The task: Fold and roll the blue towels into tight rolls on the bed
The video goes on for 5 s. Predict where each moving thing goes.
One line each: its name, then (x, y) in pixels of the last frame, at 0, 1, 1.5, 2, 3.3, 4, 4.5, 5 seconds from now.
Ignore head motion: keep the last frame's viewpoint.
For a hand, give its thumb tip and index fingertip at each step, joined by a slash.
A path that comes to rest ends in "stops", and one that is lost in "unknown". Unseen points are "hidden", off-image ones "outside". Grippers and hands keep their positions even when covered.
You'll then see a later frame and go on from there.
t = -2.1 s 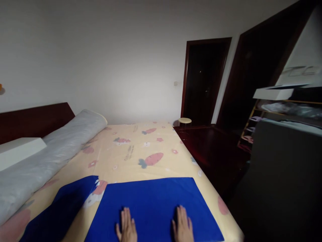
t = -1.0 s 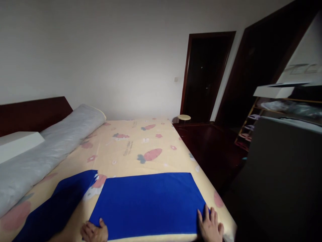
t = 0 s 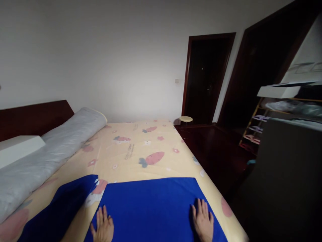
left hand: (113, 214)/(111, 201) (126, 209)/(127, 198) (138, 195)/(138, 186) (116, 196)/(114, 188) (112, 191)/(107, 185) (148, 191)/(148, 181) (114, 192)/(110, 185) unknown
right hand: (190, 207)/(193, 197) (170, 202)/(171, 192) (161, 193)/(160, 185) (180, 187)/(183, 180) (188, 185)/(192, 179) (153, 190)/(153, 182) (185, 186)/(188, 178) (184, 184)/(188, 177)

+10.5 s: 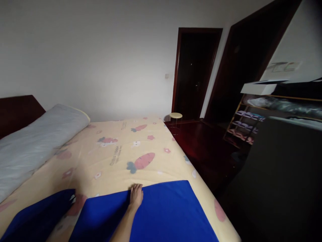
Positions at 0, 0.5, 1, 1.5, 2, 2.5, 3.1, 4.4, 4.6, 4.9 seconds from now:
blue towel: (143, 214) (144, 211) (139, 210) (117, 198) (112, 201) (115, 205) (114, 195) (126, 196) (123, 186) (122, 170)
left hand: (143, 193)/(144, 188) (142, 188)/(142, 189) (106, 159)/(106, 162) (55, 170)/(59, 163) (40, 186)/(50, 172) (50, 184)/(57, 174) (57, 179)/(59, 177) (78, 169)/(74, 180) (83, 158)/(80, 168) (80, 172)/(83, 175)
right hand: (123, 197)/(122, 188) (127, 208)/(128, 200) (170, 201)/(169, 207) (158, 144)/(158, 142) (153, 149)/(153, 143) (153, 149)/(154, 149) (149, 158)/(154, 157) (154, 156)/(160, 156) (146, 147)/(153, 150) (156, 156)/(158, 156)

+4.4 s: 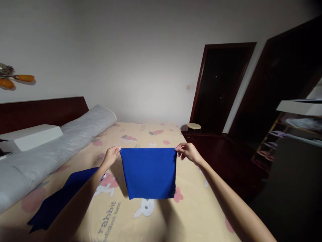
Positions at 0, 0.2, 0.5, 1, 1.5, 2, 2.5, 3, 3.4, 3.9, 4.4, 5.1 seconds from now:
blue towel: (149, 173) (147, 168) (146, 157) (151, 199) (152, 209) stops
left hand: (122, 147)/(118, 154) (124, 142)/(120, 148) (121, 150)/(122, 153) (123, 222)/(124, 227) outside (145, 232)/(151, 217) (141, 227)/(144, 210) (134, 226)/(131, 212) (147, 217)/(150, 204) (143, 213)/(144, 201) (140, 209)/(138, 198) (141, 206)/(141, 195)
right hand: (173, 149)/(177, 151) (166, 143)/(172, 147) (174, 149)/(175, 152) (180, 224)/(181, 230) (184, 237)/(183, 239) (152, 235)/(148, 220) (159, 231)/(157, 214) (166, 226)/(170, 212) (151, 219)/(149, 205) (154, 213)/(155, 201) (164, 207)/(168, 197) (162, 201)/(165, 192)

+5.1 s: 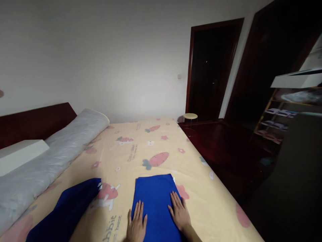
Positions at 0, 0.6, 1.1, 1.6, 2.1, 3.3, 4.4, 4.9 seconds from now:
left hand: (145, 215)/(143, 202) (144, 202)/(142, 192) (144, 189)/(143, 181) (142, 188)/(141, 180) (157, 211)/(158, 198) outside/(142, 232) outside/(148, 238) outside/(156, 241)
right hand: (167, 205)/(169, 193) (167, 196)/(170, 187) (162, 186)/(163, 179) (166, 184)/(169, 176) (162, 209)/(159, 198) outside/(170, 228) outside outside

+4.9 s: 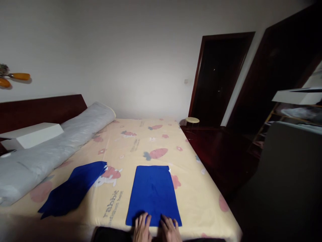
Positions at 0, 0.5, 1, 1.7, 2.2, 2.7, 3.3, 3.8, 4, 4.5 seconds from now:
left hand: (146, 235)/(150, 215) (140, 225)/(146, 218) (131, 217)/(131, 219) (127, 215)/(129, 212) (142, 211)/(132, 210) (136, 213)/(132, 209) (150, 211)/(141, 207) (134, 212)/(131, 212) (133, 212)/(135, 212) (128, 220)/(134, 215)
right hand: (165, 232)/(159, 220) (166, 225)/(161, 221) (177, 218)/(176, 218) (179, 214)/(178, 208) (165, 211)/(170, 211) (172, 214)/(172, 210) (157, 211)/(162, 207) (173, 212)/(175, 214) (176, 213)/(175, 214) (180, 223)/(174, 215)

